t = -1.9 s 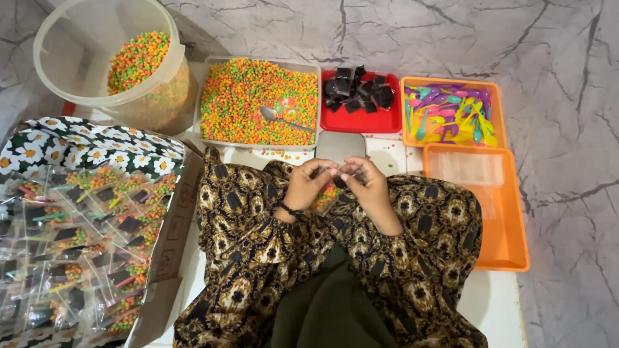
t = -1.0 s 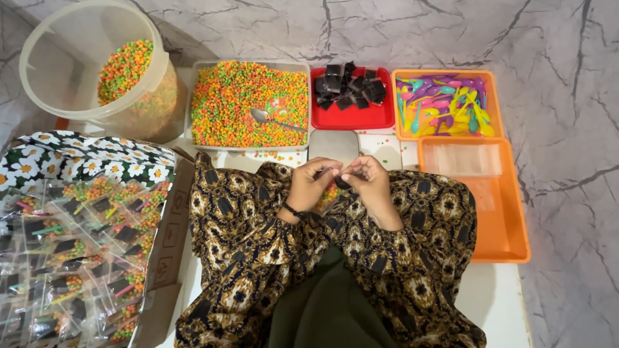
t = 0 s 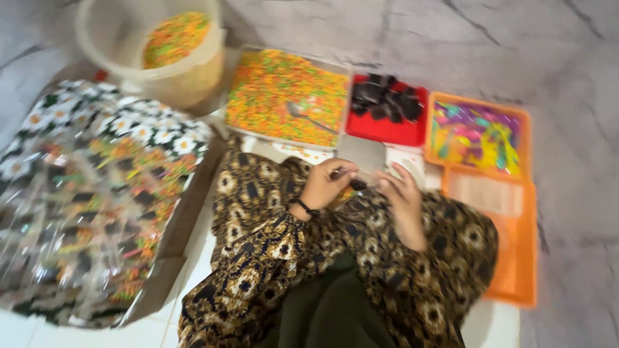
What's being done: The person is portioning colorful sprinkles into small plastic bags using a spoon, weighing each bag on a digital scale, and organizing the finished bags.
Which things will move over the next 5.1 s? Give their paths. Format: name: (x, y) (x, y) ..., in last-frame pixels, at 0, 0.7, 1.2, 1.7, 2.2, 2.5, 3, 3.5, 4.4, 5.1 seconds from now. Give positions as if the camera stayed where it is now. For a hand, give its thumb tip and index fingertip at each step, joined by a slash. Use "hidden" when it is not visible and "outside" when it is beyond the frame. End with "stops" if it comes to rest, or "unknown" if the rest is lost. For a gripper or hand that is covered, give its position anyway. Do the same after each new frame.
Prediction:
clear bag packed with sprinkles and a dark sachet: (352, 184) (152, 160) (165, 167) (166, 183) hidden hidden hidden hidden (165, 176) (165, 176)
small clear plastic bag: hidden hidden hidden hidden hidden hidden (470, 231) (456, 235) (431, 170) (384, 178)
left hand: (353, 173)/(357, 165) (139, 168)/(135, 166) (171, 182)/(150, 171) (204, 180)/(203, 168) (230, 144)/(224, 132) (262, 155)/(256, 147) (241, 147)/(234, 143) (237, 149)/(228, 146) (395, 208)/(394, 163) (392, 200)/(394, 157)
right hand: (383, 182)/(393, 165) (398, 183)/(399, 183) (394, 183)/(397, 185) (392, 187)/(394, 186) (461, 196)/(468, 191) (486, 224)/(490, 222) (479, 255)/(481, 264) (471, 241)/(486, 243) (463, 188)/(465, 184) (391, 187)/(390, 185)

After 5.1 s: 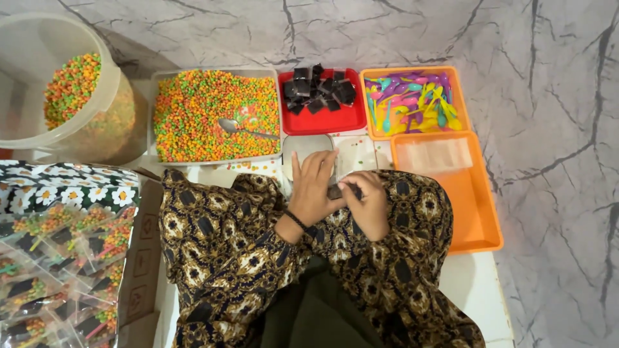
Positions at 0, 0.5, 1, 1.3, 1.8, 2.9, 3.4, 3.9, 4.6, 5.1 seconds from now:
small clear plastic bag: (335, 174) (295, 155) (259, 140) (266, 136) (279, 150) (281, 180) (279, 169) (185, 126) (198, 120) (196, 120)
small teal plastic spoon: (387, 119) (387, 119) (387, 119) (387, 115) (365, 118) (275, 195) (258, 188) (168, 123) (172, 105) (170, 106)
metal spoon: (244, 130) (244, 130) (244, 130) (244, 130) (244, 130) (244, 130) (244, 130) (244, 130) (257, 130) (246, 116)
left hand: (348, 193)/(337, 152) (328, 178)/(311, 138) (273, 146)/(254, 122) (283, 145)/(264, 121) (295, 158)/(275, 132) (304, 192)/(278, 155) (298, 183)/(277, 145) (201, 120)/(164, 112) (202, 113)/(177, 107) (201, 112)/(175, 108)
right hand: (342, 182)/(340, 180) (361, 161)/(358, 156) (390, 127)/(390, 126) (383, 134)/(384, 133) (367, 124)/(379, 104) (287, 182)/(287, 180) (282, 173)/(280, 168) (296, 143)/(295, 143) (277, 140)/(276, 136) (267, 125)/(269, 122)

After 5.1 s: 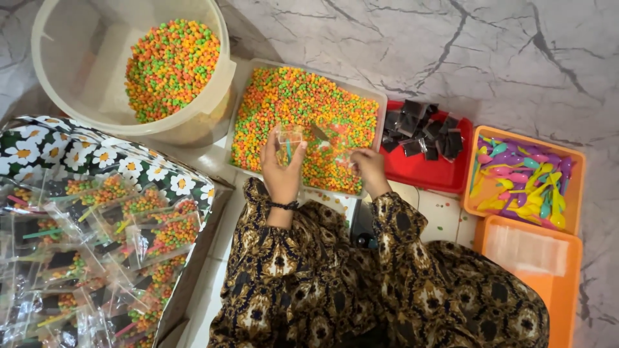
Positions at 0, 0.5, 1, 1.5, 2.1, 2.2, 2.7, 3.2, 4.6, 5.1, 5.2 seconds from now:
small clear plastic bag: (289, 144) (290, 145) (295, 148) (315, 155) (314, 147) (313, 147) (323, 155) (320, 154) (313, 148) (292, 146) (291, 147)
metal spoon: (334, 142) (332, 147) (337, 153) (356, 142) (359, 137) (366, 145) (349, 161) (345, 160) (347, 140) (355, 150) (339, 157)
left hand: (303, 143)/(275, 127) (304, 146)/(274, 134) (306, 149)/(278, 131) (329, 163)/(307, 133) (329, 157)/(299, 128) (327, 155)/(295, 127) (335, 161)/(309, 127) (332, 162)/(306, 128) (322, 157)/(297, 128) (303, 148)/(272, 127) (301, 148)/(271, 128)
right hand: (352, 156)/(352, 151) (353, 148)/(349, 147) (371, 154)/(368, 152) (396, 130)/(386, 131) (401, 139)/(393, 132) (405, 147)/(398, 142) (344, 164)/(348, 162) (343, 163)/(347, 162) (389, 138)/(384, 134) (377, 156)/(375, 150) (364, 161)/(362, 156)

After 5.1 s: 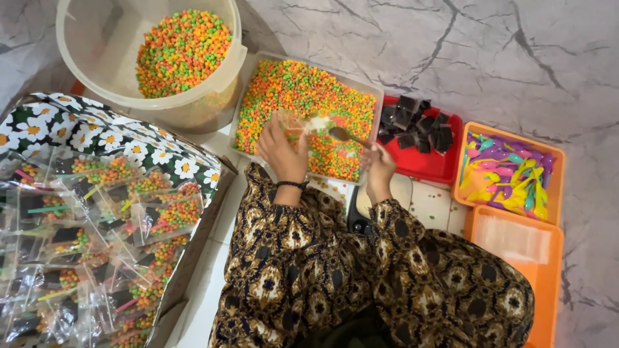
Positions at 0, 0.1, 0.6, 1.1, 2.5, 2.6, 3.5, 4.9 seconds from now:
small clear plastic bag: (292, 130) (292, 132) (293, 134) (307, 139) (294, 134) (298, 134) (296, 129) (310, 133)
metal spoon: (352, 138) (337, 145) (333, 145) (340, 126) (342, 137) (347, 129) (359, 142) (357, 136)
left hand: (303, 134)/(274, 112) (300, 133)/(273, 112) (302, 133)/(275, 113) (316, 146)/(291, 118) (307, 137)/(271, 116) (308, 139)/(278, 115) (310, 130)/(278, 109) (320, 136)/(293, 109)
right hand: (373, 146)/(370, 141) (360, 151)/(358, 147) (364, 147)/(362, 143) (379, 123)/(374, 121) (375, 139)/(371, 137) (385, 130)/(379, 129) (389, 151)/(386, 147) (391, 148)/(386, 144)

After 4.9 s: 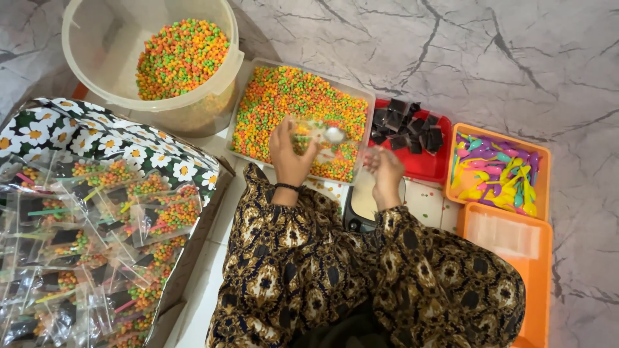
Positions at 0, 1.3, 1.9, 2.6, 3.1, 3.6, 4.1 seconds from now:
small clear plastic bag: (303, 137) (383, 212) (393, 205) (381, 203) stops
metal spoon: (349, 141) (320, 149) stops
left hand: (313, 140)/(286, 115) (355, 211)/(328, 181) (356, 244)/(348, 233) (365, 238)/(355, 221) (359, 224)/(353, 209) (311, 180)/(310, 163) (304, 171)/(298, 157)
right hand: (382, 152)/(378, 148) (403, 196)/(408, 191) (414, 206)/(418, 204) (405, 205)/(407, 206) (411, 212)/(413, 209) (386, 252)/(400, 247) (382, 257)/(398, 258)

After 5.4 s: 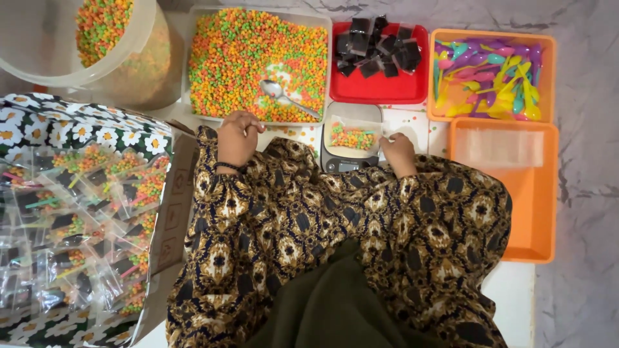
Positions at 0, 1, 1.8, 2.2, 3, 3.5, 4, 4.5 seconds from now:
small clear plastic bag: (354, 137) (351, 130) (298, 120) (296, 120) (278, 104) (279, 104) (288, 126) (289, 123)
small dark chocolate sachet: hidden hidden hidden (360, 59) (367, 76) (336, 70) (294, 120) (297, 128)
left hand: (251, 124)/(260, 133) (272, 134)/(269, 136) (295, 136)/(276, 84) (306, 148)/(293, 96) (288, 123)/(264, 90) (293, 123)/(270, 92) (298, 146)/(279, 107) (300, 146)/(280, 109)
right hand: (378, 137)/(390, 139) (376, 132)/(380, 132) (324, 119)/(330, 118) (310, 117)/(316, 115) (371, 84)/(372, 77) (352, 79)/(352, 68) (308, 119)/(315, 100) (311, 120)/(311, 109)

